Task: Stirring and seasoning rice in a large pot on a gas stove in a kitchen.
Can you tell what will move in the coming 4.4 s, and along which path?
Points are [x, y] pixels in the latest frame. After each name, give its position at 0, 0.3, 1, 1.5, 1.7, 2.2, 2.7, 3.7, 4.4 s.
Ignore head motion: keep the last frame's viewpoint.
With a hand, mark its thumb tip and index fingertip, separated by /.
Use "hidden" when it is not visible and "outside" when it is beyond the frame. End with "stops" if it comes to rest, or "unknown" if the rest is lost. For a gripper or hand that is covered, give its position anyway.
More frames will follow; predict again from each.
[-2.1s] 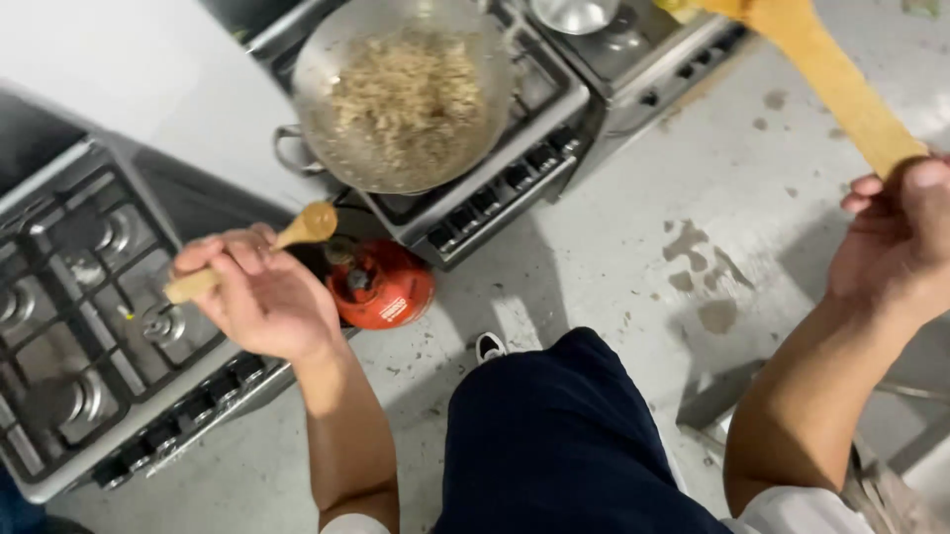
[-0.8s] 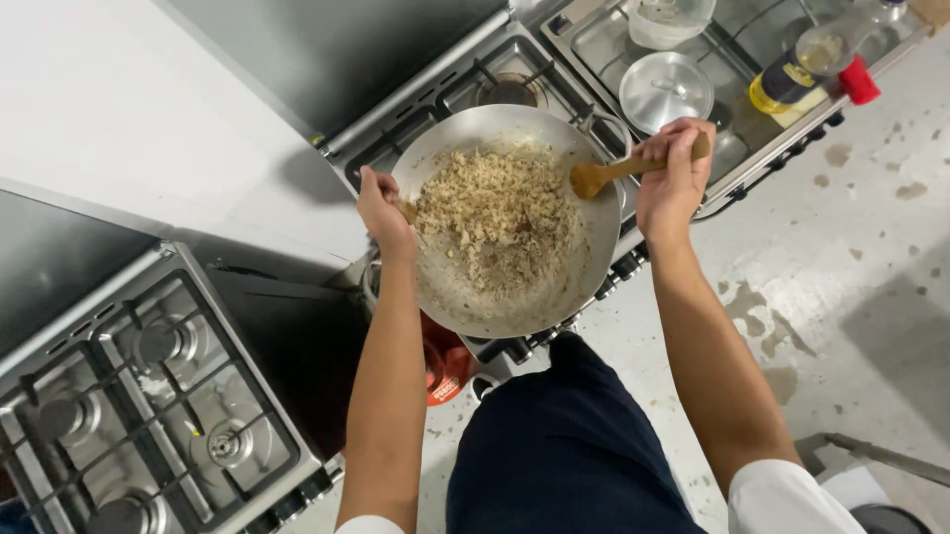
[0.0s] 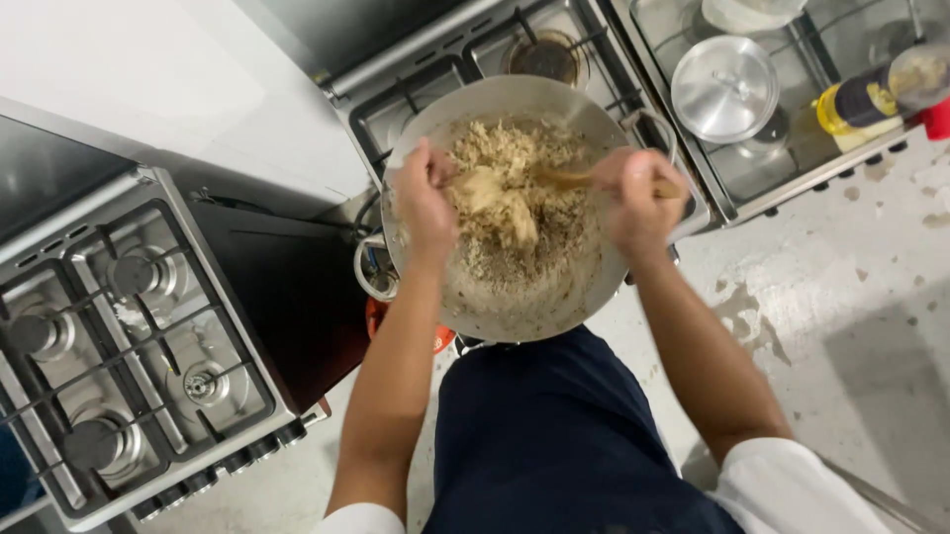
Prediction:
large wooden spatula: [601, 181] [633, 196] [631, 227] [659, 168] [609, 169] [617, 118] [613, 143] [627, 137] [605, 206]
small wooden spoon: [442, 181] [427, 206] [451, 225] [421, 179] [462, 174] [424, 174] [444, 163] [430, 184] [456, 208]
left hand: [411, 147]/[428, 181] [393, 169]/[409, 195] [423, 192]/[434, 217] [404, 162]/[416, 193] [422, 140]/[436, 166] [395, 148]/[404, 182] [422, 120]/[428, 153] [410, 144]/[422, 175] [423, 182]/[440, 207]
right hand: [653, 149]/[635, 181] [727, 160]/[686, 188] [729, 195]/[691, 221] [728, 149]/[696, 178] [691, 126]/[660, 161] [675, 77]/[664, 123] [683, 97]/[657, 130] [685, 73]/[668, 115] [692, 170]/[661, 201]

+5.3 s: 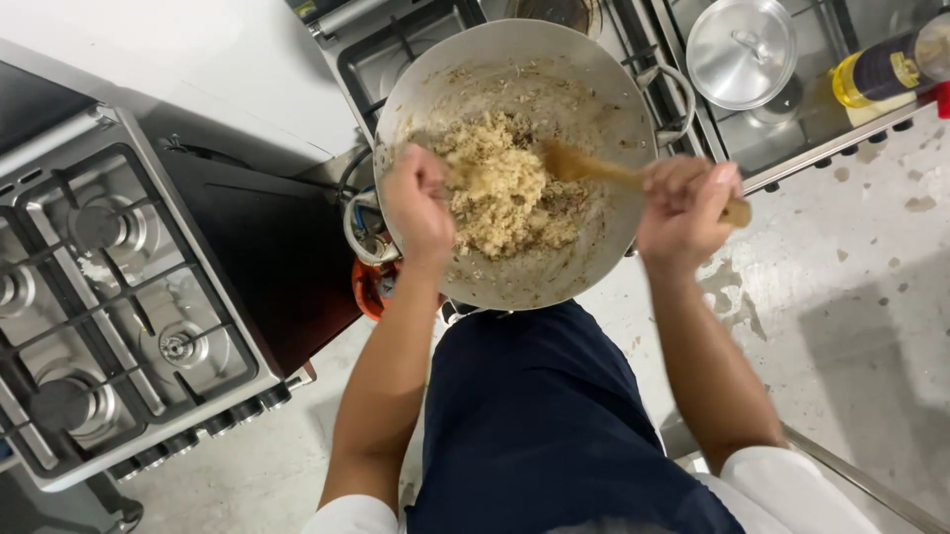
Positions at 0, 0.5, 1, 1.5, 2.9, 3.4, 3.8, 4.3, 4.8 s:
large wooden spatula: [631, 179] [610, 171] [594, 162] [590, 172] [612, 203] [617, 199] [651, 119] [659, 146] [621, 186]
small wooden spoon: [445, 177] [461, 164] [465, 161] [465, 166] [487, 176] [474, 174] [441, 161] [442, 173] [494, 173]
left hand: [411, 154]/[422, 187] [421, 124]/[435, 158] [421, 124]/[428, 157] [429, 133]/[442, 164] [454, 160]/[463, 194] [441, 153]/[452, 182] [421, 126]/[425, 166] [415, 138]/[422, 174] [459, 139]/[465, 177]
right hand: [734, 166]/[696, 202] [689, 150]/[666, 186] [671, 128]/[653, 168] [676, 142]/[651, 176] [696, 207]/[673, 234] [712, 185]/[675, 206] [708, 101]/[685, 141] [704, 127]/[692, 161] [698, 179]/[668, 211]

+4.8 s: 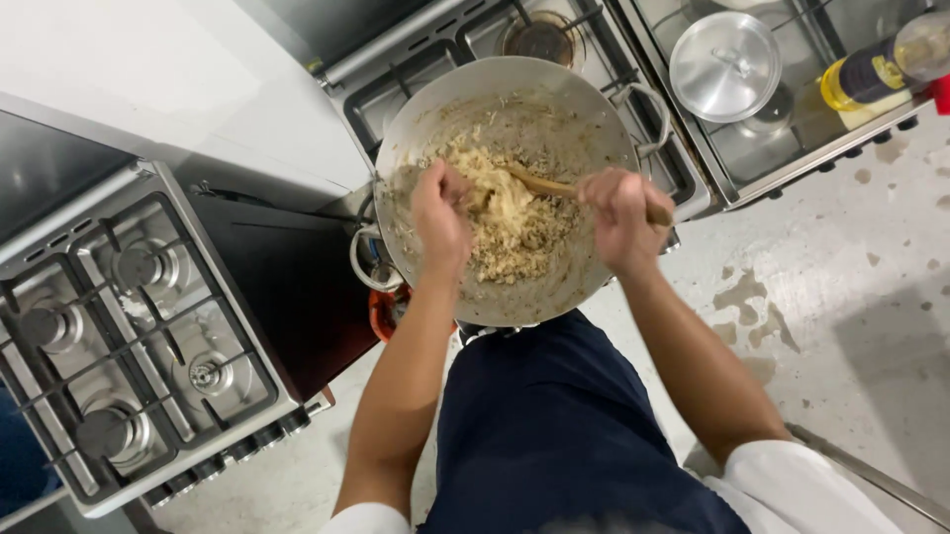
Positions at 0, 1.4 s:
large wooden spatula: [579, 193] [621, 348]
small wooden spoon: [466, 196] [403, 309]
left hand: [431, 170]/[441, 202] [367, 290]/[390, 310]
right hand: [645, 176]/[626, 211] [637, 377]/[616, 373]

